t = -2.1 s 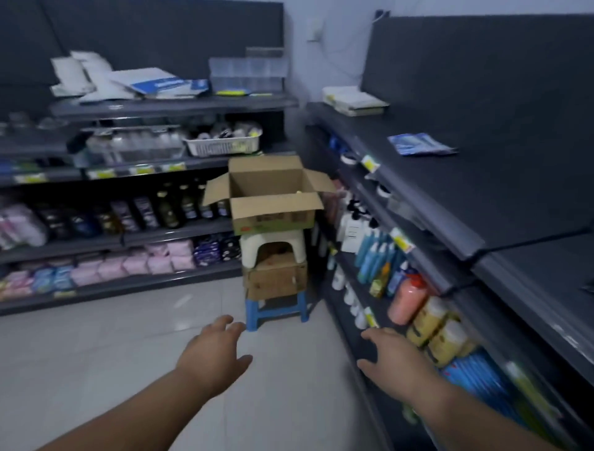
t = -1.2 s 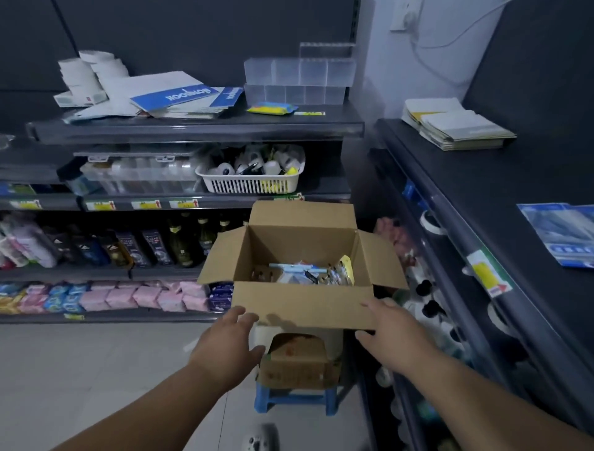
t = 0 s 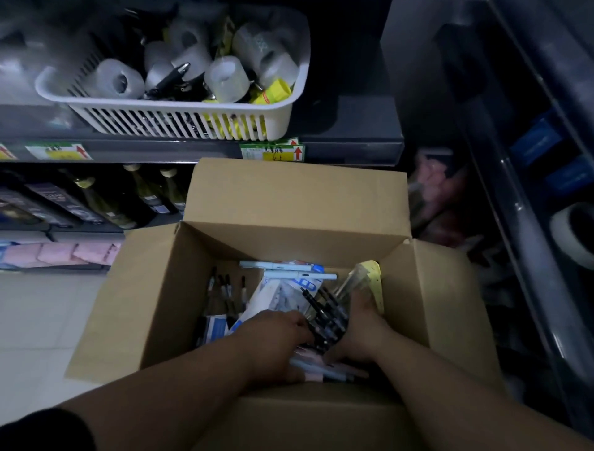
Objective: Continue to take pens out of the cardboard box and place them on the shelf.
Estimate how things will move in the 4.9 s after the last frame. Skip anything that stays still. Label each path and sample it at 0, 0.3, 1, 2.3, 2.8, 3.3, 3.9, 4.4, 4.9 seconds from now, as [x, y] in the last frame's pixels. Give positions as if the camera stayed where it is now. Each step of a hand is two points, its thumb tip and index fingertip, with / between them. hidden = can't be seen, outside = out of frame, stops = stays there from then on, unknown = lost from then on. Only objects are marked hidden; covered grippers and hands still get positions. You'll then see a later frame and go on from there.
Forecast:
light blue pen: hidden [306, 337] [275, 293] hidden hidden hidden hidden hidden hidden
bunch of black and clear pens: [325, 318] [322, 313] [341, 283] hidden hidden hidden hidden hidden hidden
left hand: [318, 373]/[319, 335] [285, 331]/[295, 312] [271, 308]/[267, 283] unknown
right hand: [321, 360]/[353, 281] [327, 333]/[338, 316] [336, 288]/[338, 298] unknown

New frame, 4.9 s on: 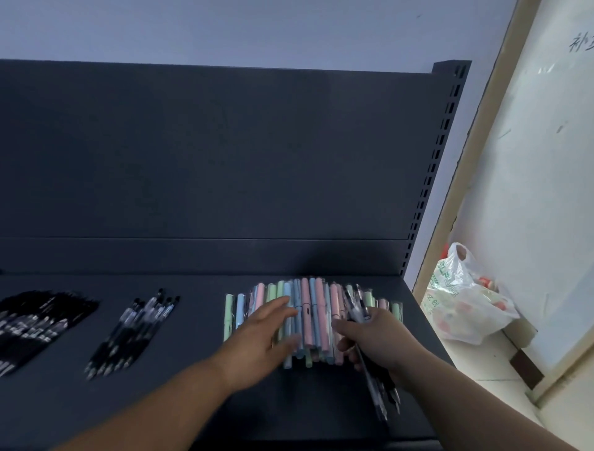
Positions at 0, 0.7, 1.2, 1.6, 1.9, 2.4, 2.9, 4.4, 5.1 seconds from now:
bunch of black and clear pens: [371, 353] [310, 317] [201, 339] [176, 318] [167, 327] [228, 324] [241, 312] [141, 348] [79, 347]
clear pen with black grip: hidden hidden [147, 336] [87, 300] [84, 281] [136, 296] [133, 303] hidden hidden
black pen with silver band: hidden hidden hidden [116, 308] [104, 314] [194, 283] [207, 269] [93, 304] [16, 314]
left hand: [300, 339]/[302, 307] [291, 324]/[292, 341] [143, 335]/[145, 356] [77, 323]/[90, 321] [72, 297]/[86, 293] [114, 305]/[126, 300] [119, 283]/[124, 287] [93, 299]/[102, 317] [16, 311]/[26, 293]
right hand: [332, 322]/[345, 323] [297, 272]/[289, 282] [168, 291]/[179, 313] [153, 282]/[158, 285] [129, 311]/[144, 307] [208, 290]/[218, 294] [222, 280]/[224, 289] [116, 316]/[114, 324] [52, 316]/[74, 320]

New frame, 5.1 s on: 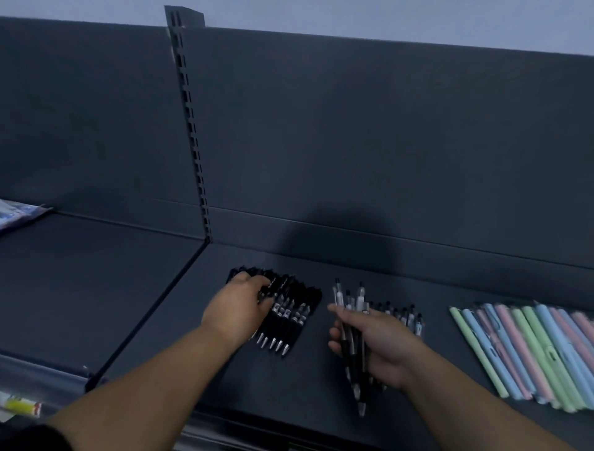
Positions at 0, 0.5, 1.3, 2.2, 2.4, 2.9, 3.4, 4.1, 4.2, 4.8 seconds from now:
bunch of black and clear pens: [353, 344] [404, 354] [455, 376] hidden hidden hidden hidden hidden hidden hidden
pile of clear pens with black grips: [399, 321] [399, 321] [400, 347] [420, 350] [417, 347] [412, 343] [428, 350] hidden hidden hidden
left hand: [270, 291]/[268, 272] [368, 291]/[369, 306] [378, 323]/[368, 303] [405, 346]/[394, 309] [413, 362]/[394, 309] [412, 382]/[392, 318] [361, 423]/[327, 377] unknown
right hand: [330, 309]/[327, 311] [373, 311]/[361, 321] [437, 344]/[437, 338] [432, 351]/[427, 329] [415, 365]/[412, 319] [415, 382]/[406, 319] [406, 401]/[390, 354] unknown

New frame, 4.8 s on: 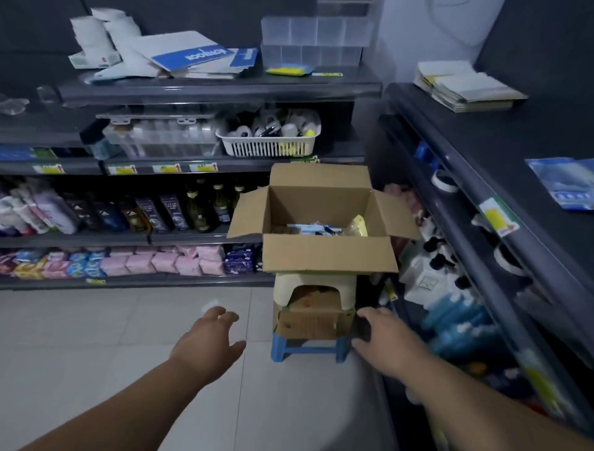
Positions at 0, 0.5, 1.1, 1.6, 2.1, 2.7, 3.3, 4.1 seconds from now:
pink pen: hidden hidden hidden hidden [316, 239] [308, 218] [302, 222] [314, 173]
light blue pen: hidden hidden hidden hidden hidden hidden [327, 250] [366, 174]
bunch of black pens with silver bands: hidden hidden hidden hidden hidden [321, 223] [308, 240] [315, 188]
pair of clear pens with black grips: hidden hidden hidden hidden hidden hidden [327, 243] [368, 185]
left hand: [246, 335]/[239, 308] [284, 222]/[285, 212] [309, 244]/[311, 231] [306, 254]/[310, 246] [311, 240]/[308, 242] [321, 214]/[317, 224] [308, 219]/[306, 228] [329, 179]/[321, 185]
right hand: [352, 335]/[357, 311] [360, 235]/[361, 222] [333, 244]/[341, 230] [337, 248]/[336, 241] [332, 240]/[333, 240] [321, 236]/[319, 232] [332, 252]/[330, 244] [364, 169]/[358, 179]

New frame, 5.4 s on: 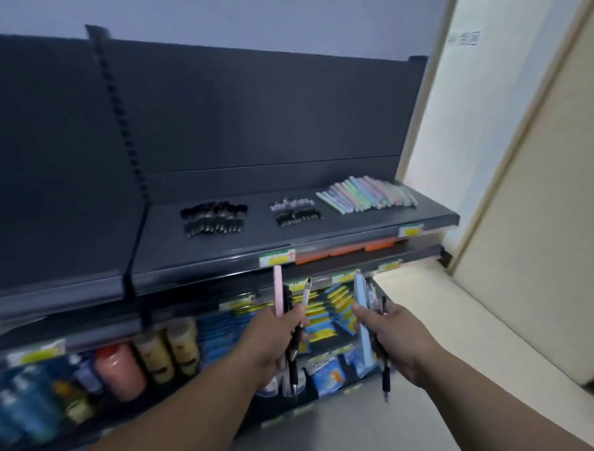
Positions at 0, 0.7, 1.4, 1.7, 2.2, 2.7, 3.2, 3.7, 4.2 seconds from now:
pink pen: [279, 312] [321, 198] [344, 184] [347, 184] [306, 186] [260, 203] [267, 201] [265, 205] [269, 202]
light blue pen: [363, 319] [375, 206] [385, 186] [389, 185] hidden hidden hidden hidden hidden
bunch of black pens with silver bands: [293, 339] [329, 212] [354, 195] [357, 194] [318, 197] [273, 216] [280, 214] stops
pair of clear pens with black grips: [382, 344] [387, 219] [401, 194] [401, 181] [358, 190] [323, 209] [318, 176] [312, 199] hidden
left hand: [303, 304]/[306, 322] [338, 193]/[339, 202] [355, 178]/[358, 185] [357, 178]/[359, 184] [318, 180]/[319, 184] [273, 196]/[272, 201] [281, 194]/[280, 199] [280, 198]/[279, 203] [286, 195]/[286, 198]
right hand: [349, 302]/[352, 318] [369, 200]/[381, 208] [383, 184]/[390, 188] [382, 166]/[390, 177] [334, 176]/[341, 182] [297, 194]/[307, 201] [317, 156]/[313, 176] [299, 188]/[301, 190] [276, 185]/[278, 195]

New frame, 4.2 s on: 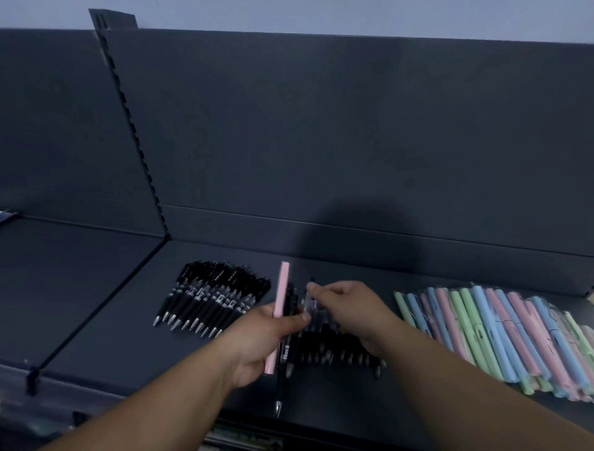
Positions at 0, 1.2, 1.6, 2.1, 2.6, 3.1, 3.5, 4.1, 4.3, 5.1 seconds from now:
pink pen: [278, 317] [278, 323] [327, 317] [456, 306] [489, 299] [499, 294] [483, 294] [468, 331] hidden hidden
bunch of black pens with silver bands: [285, 352] [295, 348] [379, 329] [530, 358] [545, 358] [548, 352] [554, 358] [545, 358] [503, 346] [225, 311]
left hand: [312, 315]/[317, 314] [302, 330]/[310, 322] [344, 305]/[345, 316] [461, 321]/[456, 290] [478, 303]/[487, 301] [485, 303]/[475, 288] [476, 263]/[455, 262] [484, 296]/[470, 281] [514, 331]/[505, 317] [156, 288]/[155, 280]
right hand: [307, 282]/[310, 297] [284, 296]/[285, 300] [386, 283]/[390, 294] [546, 313]/[543, 330] [564, 314]/[547, 323] [567, 308]/[553, 319] [572, 314]/[559, 324] [564, 313]/[547, 320] [517, 299]/[506, 306] [236, 276]/[238, 274]

